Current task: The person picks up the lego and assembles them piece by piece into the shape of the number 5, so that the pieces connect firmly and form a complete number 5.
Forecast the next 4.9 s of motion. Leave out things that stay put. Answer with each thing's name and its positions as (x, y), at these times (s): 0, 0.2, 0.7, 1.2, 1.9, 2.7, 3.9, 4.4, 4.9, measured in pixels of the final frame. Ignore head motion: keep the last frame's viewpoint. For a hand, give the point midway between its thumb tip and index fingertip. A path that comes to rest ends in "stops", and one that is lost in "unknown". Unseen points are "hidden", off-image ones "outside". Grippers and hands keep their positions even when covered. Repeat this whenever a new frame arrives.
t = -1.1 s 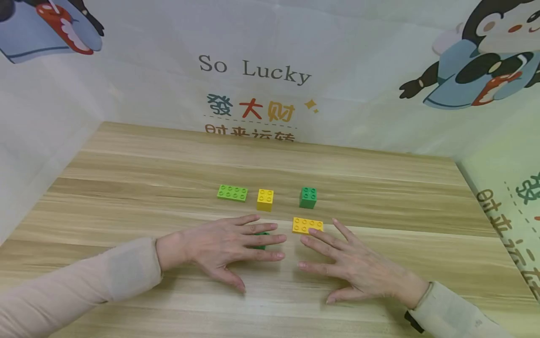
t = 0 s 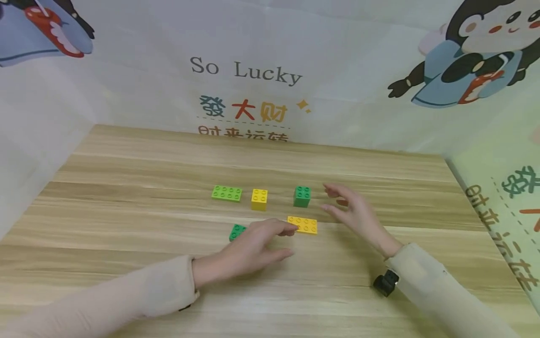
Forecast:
dark green square 2x2 brick: (302, 196) (302, 196) (302, 196) (306, 196) (315, 211) (313, 217) stops
left hand: (287, 235) (290, 222) stops
right hand: (313, 195) (308, 193) (298, 194) (300, 195) (309, 210) (307, 216) stops

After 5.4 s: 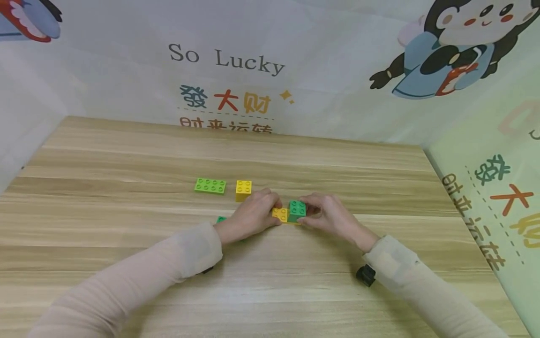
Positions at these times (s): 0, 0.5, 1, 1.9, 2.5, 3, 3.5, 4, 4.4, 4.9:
dark green long 2x4 brick: (221, 220) (221, 220) (221, 220) (221, 220) (221, 220) (221, 220) (221, 220) (228, 234) (231, 233) (233, 233)
left hand: (274, 212) (273, 212) (274, 213) (274, 213) (274, 212) (271, 210) (246, 215) (235, 224) stops

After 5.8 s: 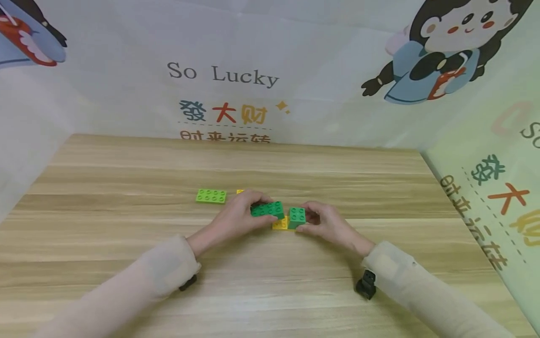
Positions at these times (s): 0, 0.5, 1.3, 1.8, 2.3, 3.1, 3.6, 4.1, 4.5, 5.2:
dark green long 2x4 brick: (267, 210) (287, 207) (295, 210) stops
left hand: (269, 209) (285, 204) (291, 208) stops

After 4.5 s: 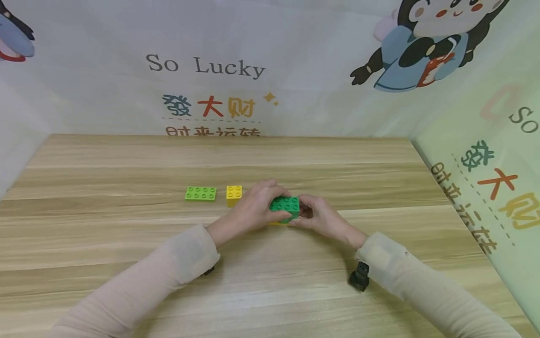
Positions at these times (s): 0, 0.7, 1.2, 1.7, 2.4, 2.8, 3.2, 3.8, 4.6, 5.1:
left hand: (283, 205) (283, 205) (282, 204) (282, 205) (281, 205) (281, 204) (280, 204) (257, 196) (229, 190) (231, 192)

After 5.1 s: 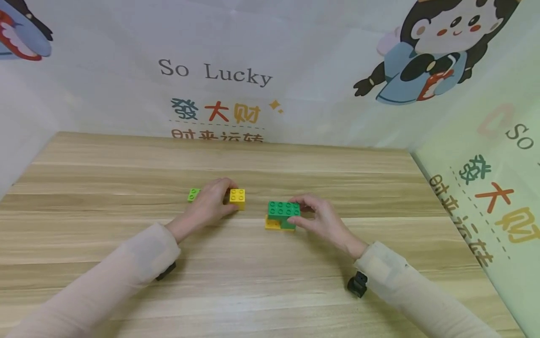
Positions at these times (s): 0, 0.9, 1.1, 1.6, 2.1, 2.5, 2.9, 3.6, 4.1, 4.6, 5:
yellow square 2x2 brick: (237, 198) (272, 193) (276, 196) (279, 198) stops
left hand: (234, 195) (265, 191) (269, 193) (273, 196) (275, 198) stops

